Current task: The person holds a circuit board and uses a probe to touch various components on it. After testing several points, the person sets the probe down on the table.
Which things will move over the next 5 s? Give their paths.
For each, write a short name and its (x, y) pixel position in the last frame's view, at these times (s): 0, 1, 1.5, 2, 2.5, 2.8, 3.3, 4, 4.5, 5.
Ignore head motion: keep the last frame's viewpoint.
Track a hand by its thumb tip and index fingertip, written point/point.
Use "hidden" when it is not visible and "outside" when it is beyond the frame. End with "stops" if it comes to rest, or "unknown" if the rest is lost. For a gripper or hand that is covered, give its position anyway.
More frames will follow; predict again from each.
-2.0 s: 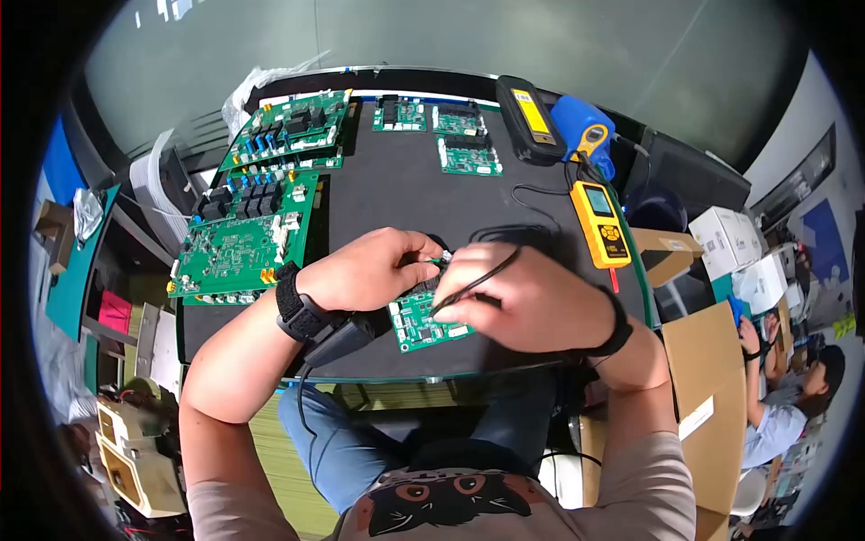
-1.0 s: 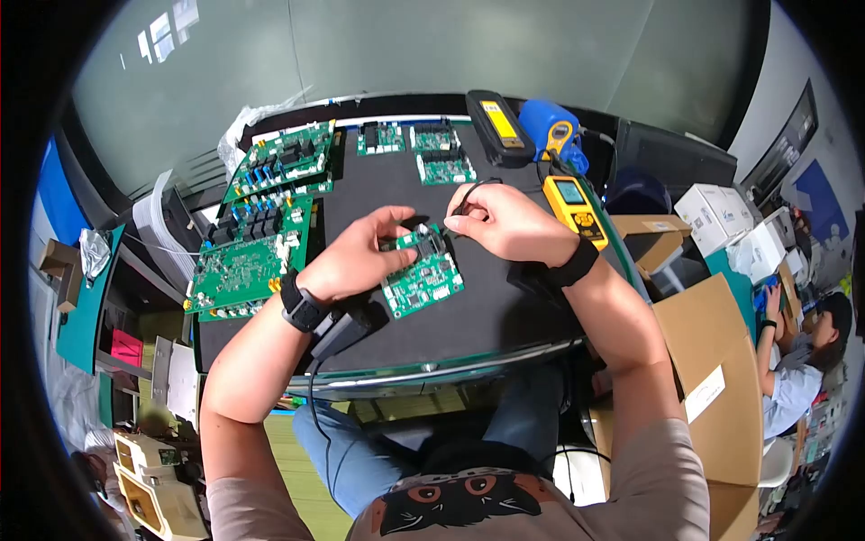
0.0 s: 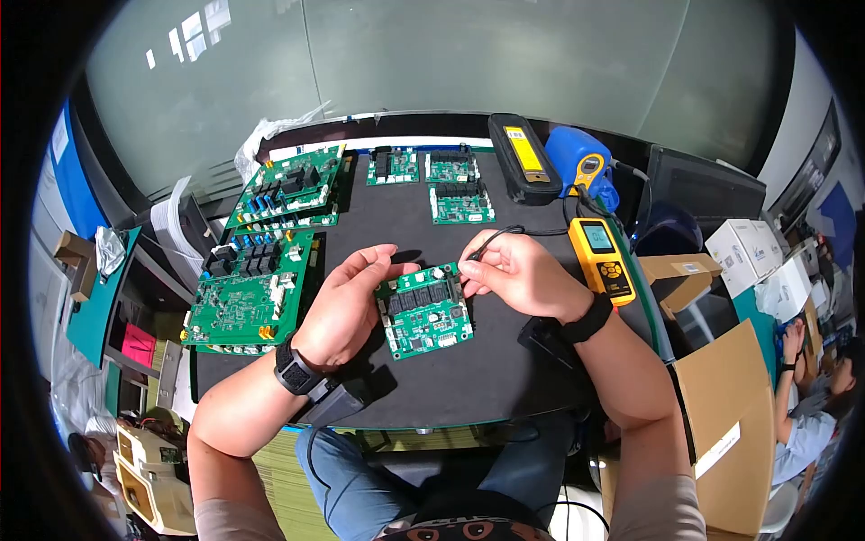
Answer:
small green circuit board: (424, 311) (421, 300) (422, 300) (414, 287) (426, 318) (427, 322) (431, 324) (429, 314) stops
black wired probe: (480, 252) (475, 250) (476, 246) (471, 262) (464, 274) (463, 276) (460, 279) (454, 312) (455, 321) (454, 322)
left hand: (383, 254)/(396, 249) (399, 269)/(398, 249) (408, 282)/(406, 262) (401, 272)/(397, 245) (422, 298)/(405, 272) (425, 303)/(412, 283) (420, 307)/(415, 288) (415, 297)/(412, 272) stops
right hand: (462, 266)/(459, 268) (460, 262)/(458, 261) (461, 254)/(456, 256) (457, 276)/(453, 270) (455, 291)/(449, 285) (455, 291)/(450, 287) (449, 299)/(447, 291) (449, 325)/(449, 322) (453, 334)/(450, 331) (454, 338)/(450, 334)

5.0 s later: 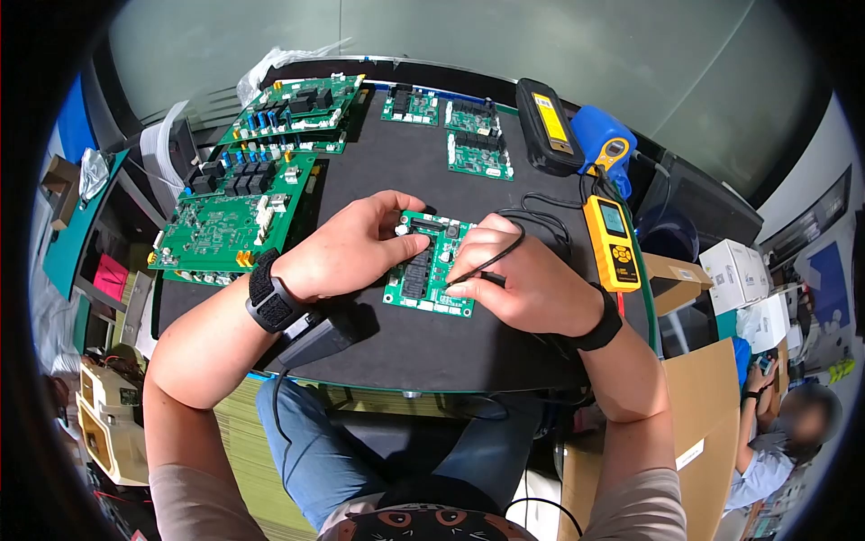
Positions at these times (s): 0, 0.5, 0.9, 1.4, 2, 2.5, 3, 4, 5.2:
black wired probe: (468, 275) (470, 275) (471, 274) (471, 273) (469, 272) (468, 271) (463, 271) (462, 274) (477, 259)
left hand: (426, 242)/(423, 213) (421, 244)/(423, 216) (413, 232)/(421, 206) (414, 225)/(424, 192) (414, 222)/(420, 194) (417, 239)/(425, 212) stops
right hand: (464, 293)/(461, 288) (463, 292)/(463, 288) (465, 292)/(464, 286) (464, 292)/(463, 286) (465, 289)/(463, 283) (464, 285)/(463, 281) (459, 292)/(454, 285) (457, 297)/(455, 284) (465, 277)/(467, 270)

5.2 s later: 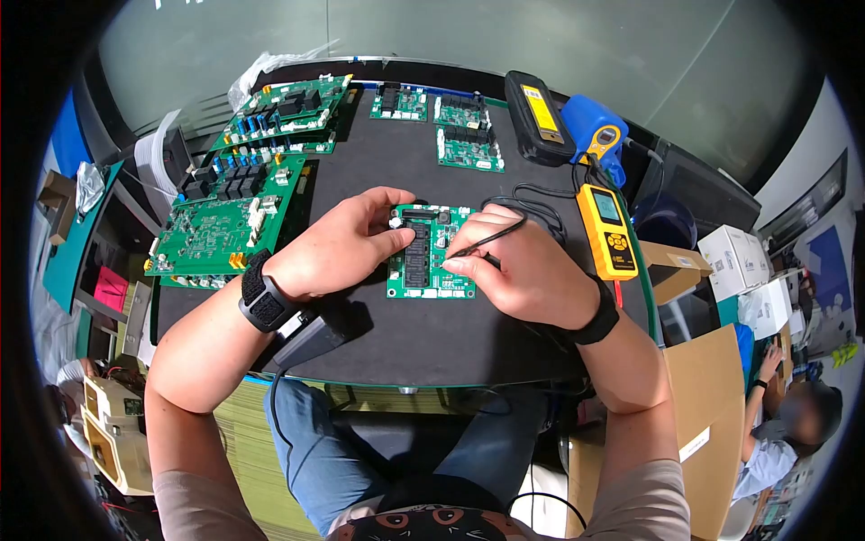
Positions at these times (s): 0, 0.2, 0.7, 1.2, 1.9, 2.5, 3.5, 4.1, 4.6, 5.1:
black wired probe: (468, 250) (469, 245) (460, 266) (454, 265) (455, 265) (452, 264) (448, 275) (452, 277) (460, 259) (468, 232)
right hand: (456, 269)/(458, 262) (461, 258)/(463, 254) (452, 279)/(451, 278) (446, 283)/(456, 279) (448, 283)/(457, 281) (445, 282)/(456, 279) (439, 291)/(451, 283) (450, 289)/(445, 284) (451, 273)/(459, 268) (455, 250)/(461, 243)

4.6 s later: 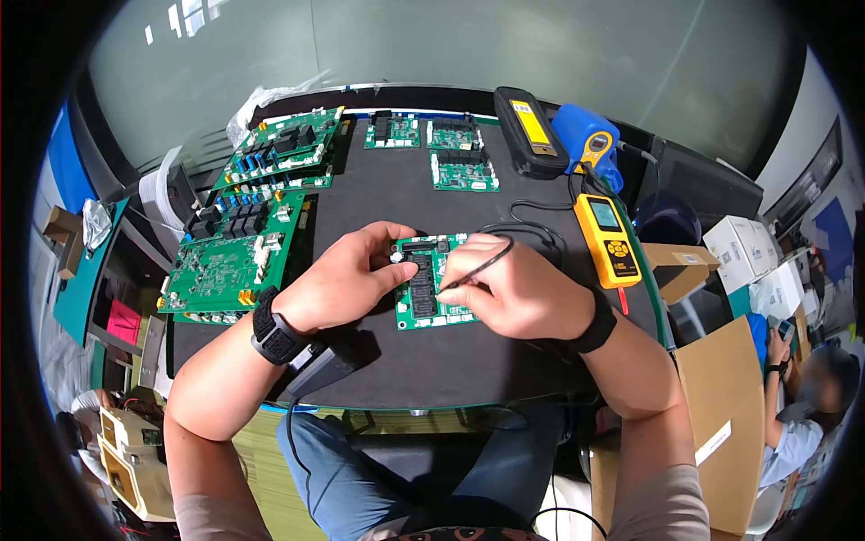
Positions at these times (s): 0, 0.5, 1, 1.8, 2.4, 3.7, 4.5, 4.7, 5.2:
small green circuit board: (435, 281) (428, 277) (421, 273) stops
black wired probe: (458, 283) (465, 256) (470, 256) (464, 271) stops
left hand: (416, 271)/(418, 243) (401, 260)/(410, 238) (398, 252)/(406, 227) (400, 258)/(401, 235) stops
right hand: (450, 297)/(457, 292) (454, 275)/(459, 267) (454, 281)/(457, 273) (453, 289)/(456, 286) (453, 287)/(457, 285) (448, 297)/(454, 287) stops

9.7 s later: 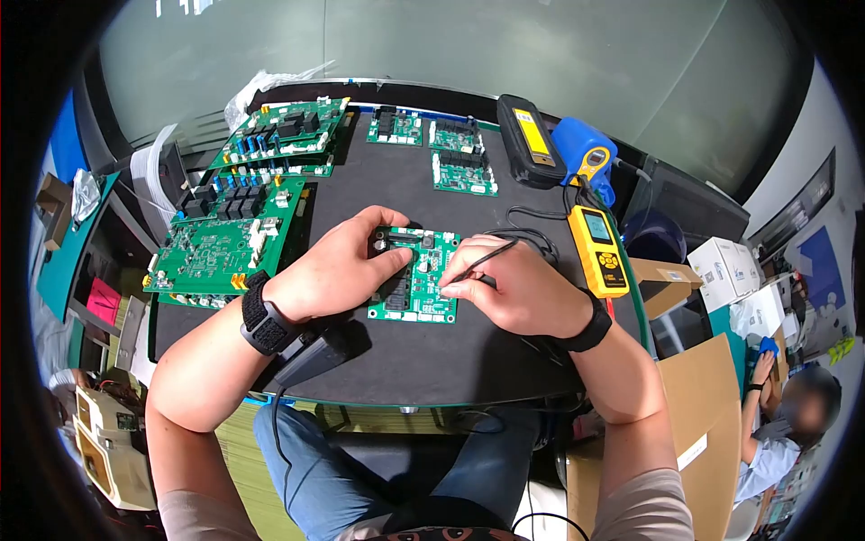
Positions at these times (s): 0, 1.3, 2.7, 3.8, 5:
left hand: (403, 257)/(403, 231) (408, 259)/(405, 234) (409, 264)/(407, 243) (387, 238)/(397, 215) (393, 259)/(404, 237)

